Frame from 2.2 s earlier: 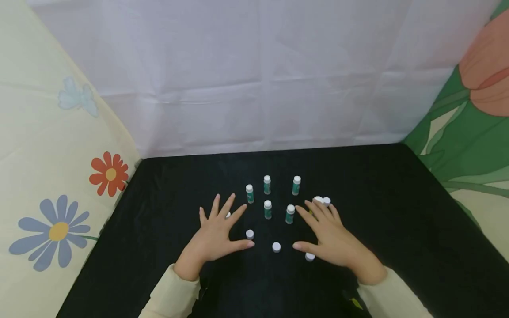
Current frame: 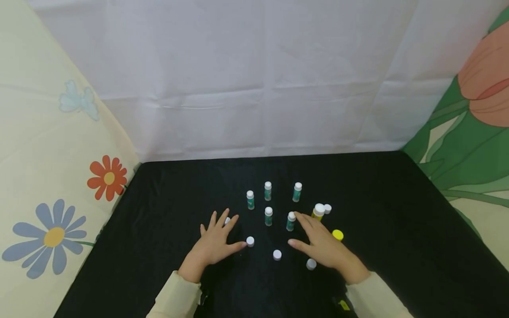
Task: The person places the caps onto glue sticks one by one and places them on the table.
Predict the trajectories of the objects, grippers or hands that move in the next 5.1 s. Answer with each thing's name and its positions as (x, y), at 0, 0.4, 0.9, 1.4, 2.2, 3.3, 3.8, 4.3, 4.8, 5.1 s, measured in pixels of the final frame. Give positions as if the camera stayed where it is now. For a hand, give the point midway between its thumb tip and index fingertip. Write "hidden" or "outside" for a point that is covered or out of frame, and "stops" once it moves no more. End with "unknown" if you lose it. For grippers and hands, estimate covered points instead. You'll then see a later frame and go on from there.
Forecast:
left hand: (252, 229) (251, 229) (251, 229) (251, 230) (246, 228) (236, 224) (237, 224) (243, 221) stops

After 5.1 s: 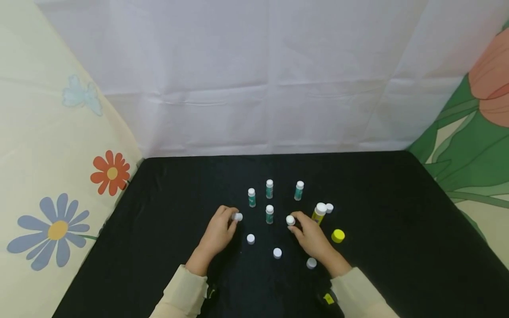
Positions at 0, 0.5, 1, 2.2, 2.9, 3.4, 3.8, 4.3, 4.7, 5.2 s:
green and white glue stick: (291, 223) (292, 223) (292, 224) (292, 230) (290, 233) (289, 234) (288, 235) stops
white glue stick cap: (238, 217) (240, 219) (243, 220) (250, 224) (256, 227) (258, 229) (261, 231) (263, 233) stops
left hand: (248, 217) (250, 220) (254, 221) (261, 224) (266, 228) (269, 231) (272, 233) (273, 235) stops
right hand: (300, 223) (301, 224) (301, 225) (296, 231) (293, 234) (290, 234) (290, 236) stops

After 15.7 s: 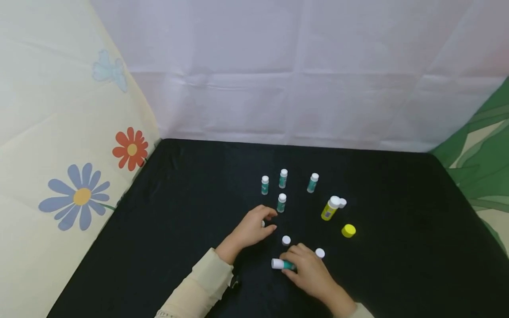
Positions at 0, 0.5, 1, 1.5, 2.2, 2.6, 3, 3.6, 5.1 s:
green and white glue stick: (282, 203) (282, 203) (282, 203) (282, 203) (281, 202) (280, 202) (276, 206) (281, 214) (286, 218)
white glue stick cap: (320, 254) (320, 254) (320, 254) (319, 254) (319, 254) (317, 255) (316, 254) (309, 227) (307, 219)
left hand: (287, 220) (286, 210) (290, 204) (294, 201) (295, 203) (294, 203) (293, 207) (300, 214) (303, 222)
right hand: (291, 267) (292, 270) (292, 270) (299, 261) (322, 257) (324, 258) (323, 257) (320, 230) (319, 219)

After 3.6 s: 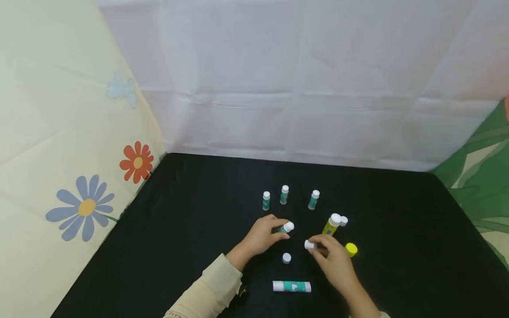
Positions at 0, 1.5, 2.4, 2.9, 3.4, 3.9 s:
green and white glue stick: (282, 231) (286, 235) (286, 237) (287, 240) stops
left hand: (301, 231) (304, 239) (303, 240) (302, 243) (304, 244) (306, 246)
right hand: (321, 248) (319, 236) (316, 238) (313, 242) unknown

